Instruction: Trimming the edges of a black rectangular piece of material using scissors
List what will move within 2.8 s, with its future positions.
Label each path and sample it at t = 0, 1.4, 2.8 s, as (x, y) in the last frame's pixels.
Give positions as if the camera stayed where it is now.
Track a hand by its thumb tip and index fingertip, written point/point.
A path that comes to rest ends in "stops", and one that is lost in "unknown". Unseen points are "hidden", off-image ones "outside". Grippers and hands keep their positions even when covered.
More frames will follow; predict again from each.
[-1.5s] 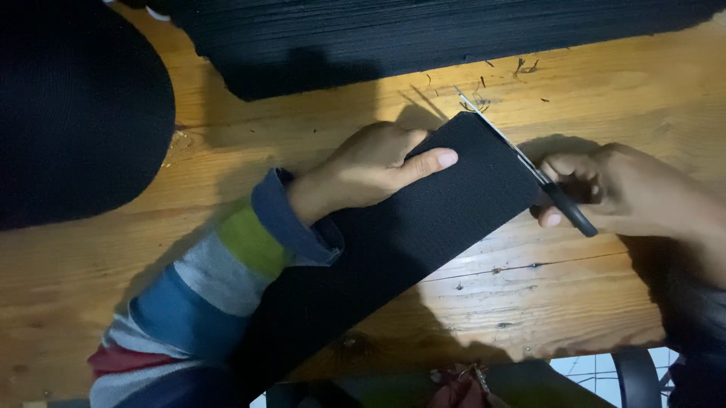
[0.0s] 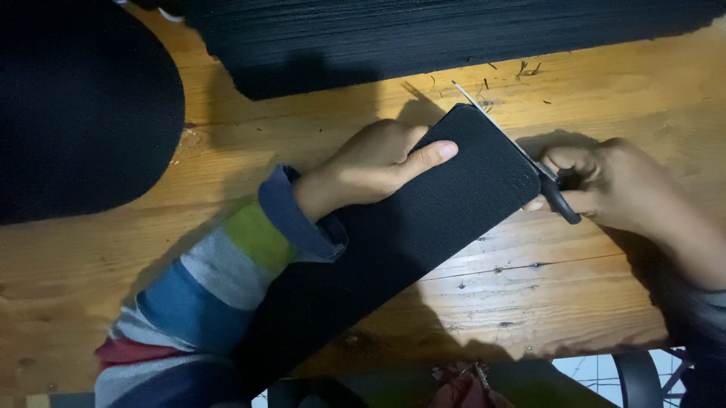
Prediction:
right hand: (531, 210)/(549, 201) (543, 217)/(547, 191) (548, 213)/(553, 181)

